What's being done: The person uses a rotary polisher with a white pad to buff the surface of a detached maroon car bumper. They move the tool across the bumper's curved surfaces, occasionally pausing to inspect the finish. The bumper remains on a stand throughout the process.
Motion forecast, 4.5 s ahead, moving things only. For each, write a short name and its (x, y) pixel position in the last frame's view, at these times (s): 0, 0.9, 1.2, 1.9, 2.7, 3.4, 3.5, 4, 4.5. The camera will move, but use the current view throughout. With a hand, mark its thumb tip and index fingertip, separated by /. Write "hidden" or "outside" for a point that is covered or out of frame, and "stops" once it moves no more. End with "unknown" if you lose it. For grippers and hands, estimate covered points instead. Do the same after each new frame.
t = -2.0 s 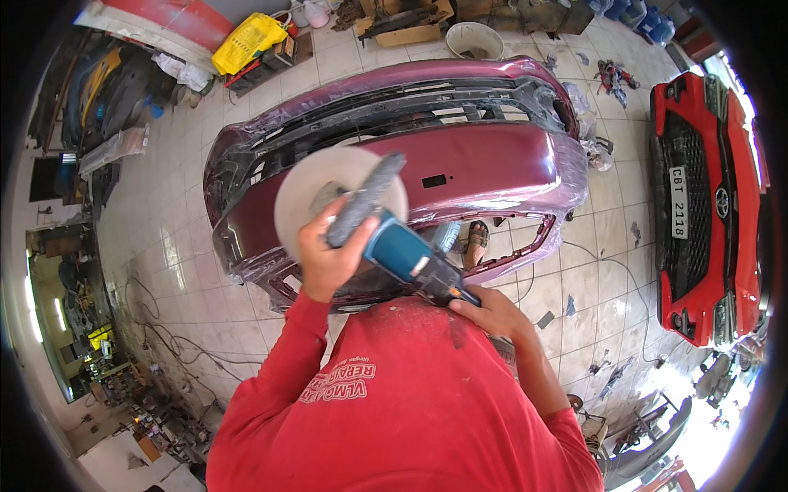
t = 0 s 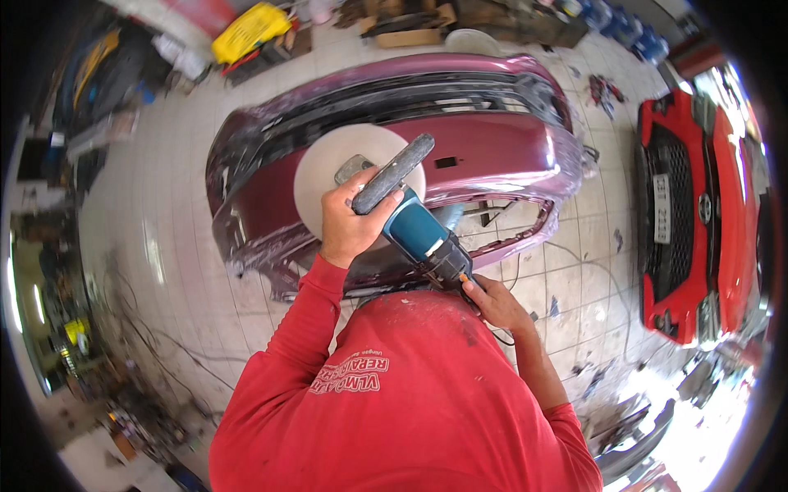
teal rotary polisher with white pad: (394, 213) (420, 174) (305, 192) (261, 223) (337, 202) (386, 202) (420, 195) (445, 188) (500, 170)
left hand: (397, 195)/(385, 172) (442, 156)/(431, 132) (293, 173)/(285, 158) (240, 205)/(234, 197) (330, 183)/(321, 163) (394, 186)/(386, 161) (435, 172)/(429, 150) (471, 173)/(471, 154) (548, 184)/(541, 162)
right hand: (463, 283)/(466, 289) (488, 264)/(474, 278) (390, 249)/(408, 266) (335, 246)/(371, 261) (413, 264)/(421, 282) (421, 301)/(432, 298) (436, 293)/(443, 296) (436, 290)/(448, 283) (415, 239)/(412, 248)

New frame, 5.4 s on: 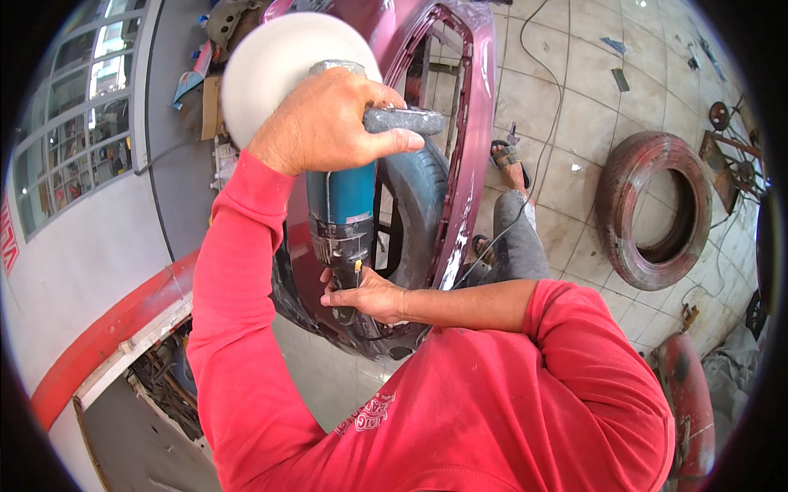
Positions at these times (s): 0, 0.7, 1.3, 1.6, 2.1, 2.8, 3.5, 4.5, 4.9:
teal rotary polisher with white pad: (337, 160) (331, 262) (352, 320) (364, 341) (366, 330) (342, 227) (357, 101) (345, 247) (354, 300)
left hand: (407, 144)/(390, 109) (387, 318)/(375, 286) (399, 382)/(388, 359) (410, 398)/(398, 378) (416, 389)/(402, 369) (416, 293)/(389, 270) (446, 108)/(421, 82) (414, 314)/(392, 292) (410, 368)/(397, 344)
right hand: (322, 301)/(323, 282) (342, 372)/(338, 357) (370, 403)/(369, 388) (386, 411)/(388, 395) (388, 406)/(391, 392) (356, 366)/(356, 357) (347, 267)/(339, 262) (369, 368)/(366, 360) (384, 387)/(391, 376)

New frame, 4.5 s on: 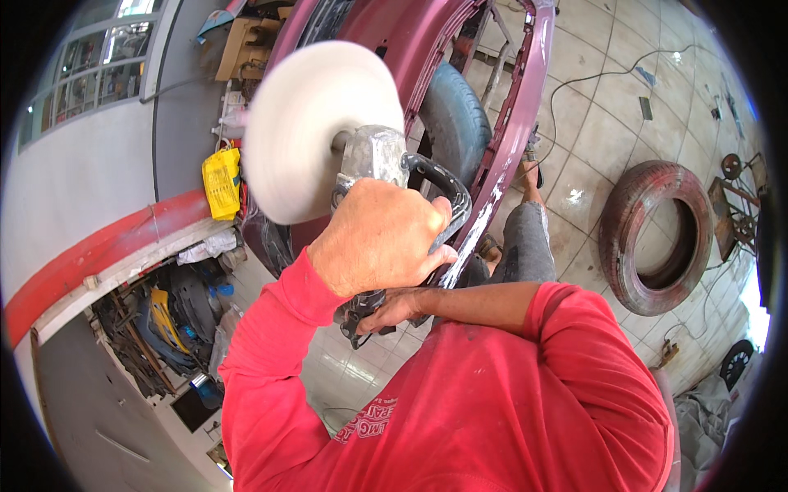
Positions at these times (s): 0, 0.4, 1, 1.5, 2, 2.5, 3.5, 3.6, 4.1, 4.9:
teal rotary polisher with white pad: (364, 178) (355, 249) (366, 309) (359, 281) (361, 174) (399, 62) outside outside outside (369, 140)
left hand: (446, 257)/(424, 224) (416, 334)/(406, 300) (413, 375)/(406, 351) (417, 360)/(408, 327) (444, 255)/(428, 217) (494, 89)/(467, 62) outside outside outside (449, 197)/(445, 146)
right hand: (357, 334)/(352, 327) (367, 363)/(374, 353) (383, 390)/(384, 377) (376, 384)/(372, 367) (357, 344)/(348, 324) (352, 247)/(344, 251) (410, 69)/(392, 100) (412, 68)/(394, 99) (391, 113)/(376, 141) (358, 306)/(353, 295)

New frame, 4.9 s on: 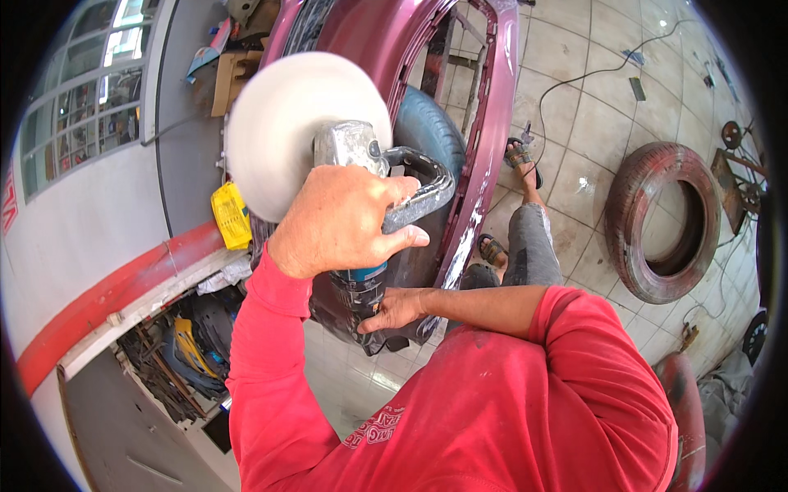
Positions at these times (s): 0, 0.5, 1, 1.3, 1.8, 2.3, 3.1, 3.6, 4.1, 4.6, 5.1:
teal rotary polisher with white pad: (345, 184) (344, 278) (370, 327) (380, 346) (359, 300) (349, 199) (390, 37) (364, 97) (347, 243) (373, 328) (376, 368)
left hand: (414, 239)/(407, 190) (400, 351)/(391, 315) (415, 391)/(404, 368) (419, 399)/(409, 377) (407, 376)/(395, 345) (417, 267)/(404, 219) (469, 33)/(458, 12) (442, 109)/(429, 74) (404, 318)/(395, 276) (410, 390)/(396, 366) (367, 396)/(348, 380)
right hand: (358, 333)/(355, 322) (380, 380)/(381, 373) (402, 395)/(405, 390) (408, 405)/(411, 399) (394, 394)/(394, 385) (354, 352)/(357, 339) (341, 181)/(334, 186) (340, 261)/(339, 262) (374, 369)/(376, 358) (425, 391)/(422, 383) (461, 378)/(475, 358)

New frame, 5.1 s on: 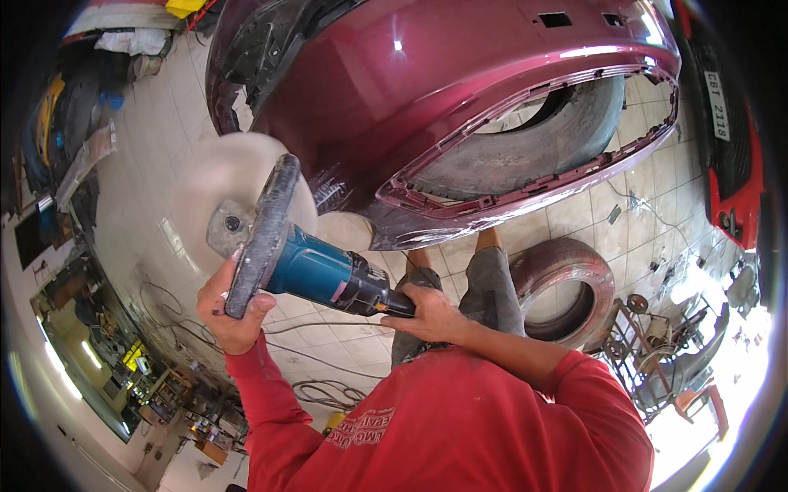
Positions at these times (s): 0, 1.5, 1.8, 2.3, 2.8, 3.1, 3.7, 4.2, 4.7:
teal rotary polisher with white pad: (286, 252) (565, 165) (647, 130) (679, 105) (596, 73) (420, 103) (584, 33) (667, 41) (493, 47)
left hand: (277, 299)/(239, 250) (583, 184)/(538, 122) (694, 144)/(671, 99) (721, 113)/(702, 83) (651, 47)/(606, 4) (359, 82)/(321, 69) outside unknown
right hand: (386, 322)/(404, 304) (615, 263)/(621, 249) (656, 241)/(653, 243) (693, 204)/(680, 224) (662, 204)/(646, 198) (593, 188)/(575, 153) (681, 172)/(661, 168) (715, 161)/(699, 182) (633, 162)/(611, 153)

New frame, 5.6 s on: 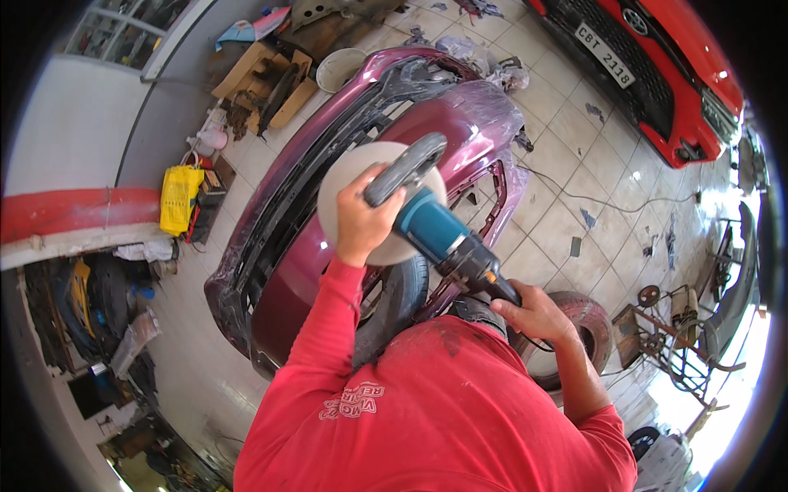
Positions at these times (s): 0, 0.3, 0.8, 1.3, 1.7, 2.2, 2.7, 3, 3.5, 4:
teal rotary polisher with white pad: (414, 213) (461, 164) (475, 142) (422, 137) (375, 206) (308, 330) (278, 383) (303, 349) (360, 327) (344, 419)
left hand: (401, 187)/(390, 166) (466, 133)/(466, 113) (482, 113)/(481, 96) (412, 102)/(408, 85) (353, 183)/(342, 166) (289, 335)/(273, 328) (262, 386)/(253, 382) (278, 348)/(263, 338) (342, 331)/(332, 303) (342, 439)/(328, 425)
right hand: (489, 305)/(499, 297) (511, 261)/(511, 282) (504, 234)/(500, 262) (466, 220)/(468, 242) (450, 286)/(467, 289) (410, 341)/(419, 316) (356, 401)/(365, 370) (399, 380)/(401, 350) (448, 376)/(457, 358) (417, 416)/(418, 391)

